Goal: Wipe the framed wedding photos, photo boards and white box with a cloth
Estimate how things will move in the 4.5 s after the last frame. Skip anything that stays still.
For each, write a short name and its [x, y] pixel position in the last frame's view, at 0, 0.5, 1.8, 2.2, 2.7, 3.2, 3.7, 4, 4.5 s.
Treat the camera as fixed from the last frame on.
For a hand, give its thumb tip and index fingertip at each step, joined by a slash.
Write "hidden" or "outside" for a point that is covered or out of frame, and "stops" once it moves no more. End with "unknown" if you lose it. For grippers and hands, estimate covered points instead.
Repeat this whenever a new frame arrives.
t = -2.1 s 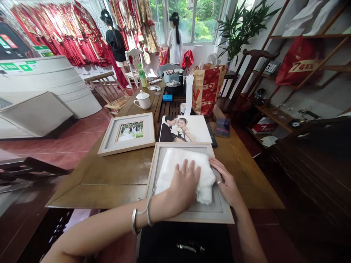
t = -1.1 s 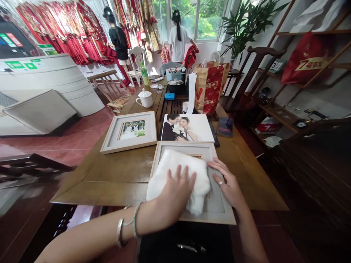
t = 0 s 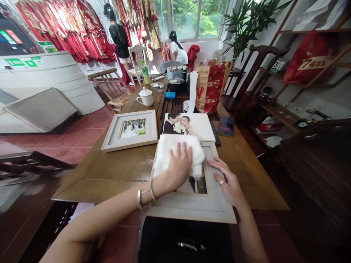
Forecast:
white cloth: [178, 156] [173, 216] [164, 165] [174, 180] [182, 196] [180, 169] [180, 190] [171, 155] [167, 210]
left hand: [182, 164]/[191, 148] [175, 237]/[192, 212] [164, 178]/[174, 159] [179, 196]/[190, 174] [182, 212]/[199, 186] [185, 185]/[194, 163] [185, 203]/[197, 183] [174, 165]/[183, 148] [154, 240]/[183, 213]

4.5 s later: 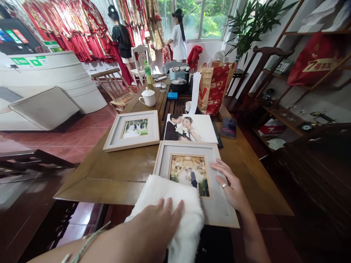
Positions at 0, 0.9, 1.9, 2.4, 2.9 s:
white cloth: [169, 212] hidden [194, 203] [171, 204] [168, 165]

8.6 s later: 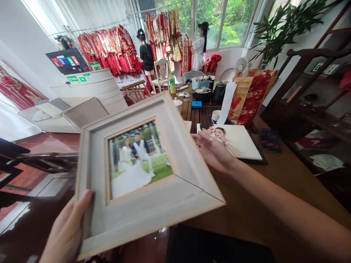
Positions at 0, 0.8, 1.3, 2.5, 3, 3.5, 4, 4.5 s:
white cloth: hidden [143, 191] [143, 191] [142, 191] [300, 168] [272, 193] [261, 197] [259, 196]
framed wedding photo with green garden: [138, 161] [232, 206] [231, 201] [232, 200] [232, 200] [236, 206] [239, 208] [238, 209]
left hand: [96, 190]/[100, 188] [193, 208]/[188, 216] [193, 202]/[188, 210] [120, 206]/[113, 202] [190, 185]/[184, 172] [202, 186]/[192, 165] [200, 194]/[203, 174] [202, 198]/[208, 187]
right hand: [197, 131]/[185, 135] [276, 213]/[268, 191] [269, 203]/[263, 185] [145, 198]/[140, 192] [285, 180]/[287, 160] [290, 216]/[279, 194] [272, 215]/[258, 195] [272, 216]/[256, 194]

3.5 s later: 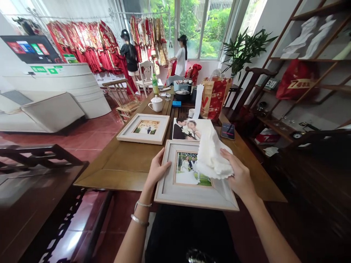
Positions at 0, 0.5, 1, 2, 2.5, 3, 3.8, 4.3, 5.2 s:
white cloth: [214, 155] [210, 162] [210, 162] [195, 179] [198, 164] [197, 200] [184, 147] [214, 151] [216, 158]
left hand: [171, 160]/[165, 147] [169, 166]/[172, 151] [169, 167]/[175, 159] [168, 166]/[171, 152] [169, 165]/[172, 153] [172, 166]/[173, 153] [172, 165]/[170, 162] stops
right hand: [224, 168]/[219, 155] [218, 174]/[210, 162] [218, 175]/[209, 162] [213, 192]/[189, 177] [211, 178]/[195, 167] [221, 214]/[193, 204] [195, 155]/[178, 148] [224, 163]/[204, 150] [221, 171]/[205, 154]

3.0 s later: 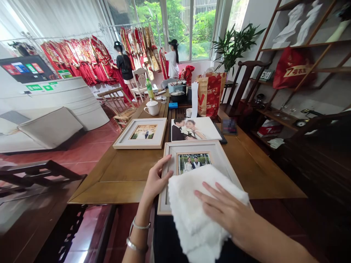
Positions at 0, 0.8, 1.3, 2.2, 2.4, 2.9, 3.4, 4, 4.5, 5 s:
white cloth: [204, 208] [184, 149] [217, 150] [219, 157] [224, 180] [192, 208] [203, 167] [210, 216] [222, 157] [230, 200]
left hand: [173, 171]/[172, 156] [172, 170]/[169, 166] [170, 169]/[167, 168] [170, 170]/[169, 168] [170, 170]/[170, 168] [171, 170]/[170, 168] [170, 170]/[167, 170] [170, 170]/[171, 166] [172, 171]/[177, 161] [174, 173]/[179, 159]
right hand: [234, 222]/[200, 213] [197, 156]/[177, 151] [230, 162]/[205, 149] [227, 170]/[207, 153] [241, 201]/[207, 178] [203, 228]/[179, 208] [222, 177]/[205, 166] [239, 230]/[200, 212] [230, 169]/[212, 155] [257, 221]/[214, 194]

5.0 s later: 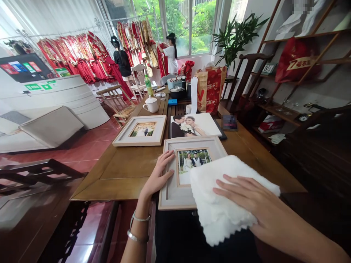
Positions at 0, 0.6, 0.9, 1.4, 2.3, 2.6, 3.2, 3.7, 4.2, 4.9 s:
white cloth: [229, 196] [214, 147] [224, 177] [182, 213] [192, 147] [172, 146] [221, 155] [225, 184] [203, 180] [188, 209]
left hand: [173, 170]/[178, 156] [171, 169]/[177, 157] [171, 169]/[178, 156] [171, 167]/[176, 156] [170, 168]/[176, 165] [170, 167]/[175, 158] [168, 168]/[176, 166] [168, 168]/[178, 166] [169, 167]/[178, 161] [172, 168]/[178, 154]
right hand: [256, 216]/[213, 190] [222, 159]/[204, 144] [246, 196]/[211, 175] [191, 234]/[165, 215] [204, 152]/[185, 142] [181, 150]/[163, 148] [241, 161]/[211, 153] [238, 199]/[207, 183] [215, 196]/[186, 179] [194, 225]/[166, 212]

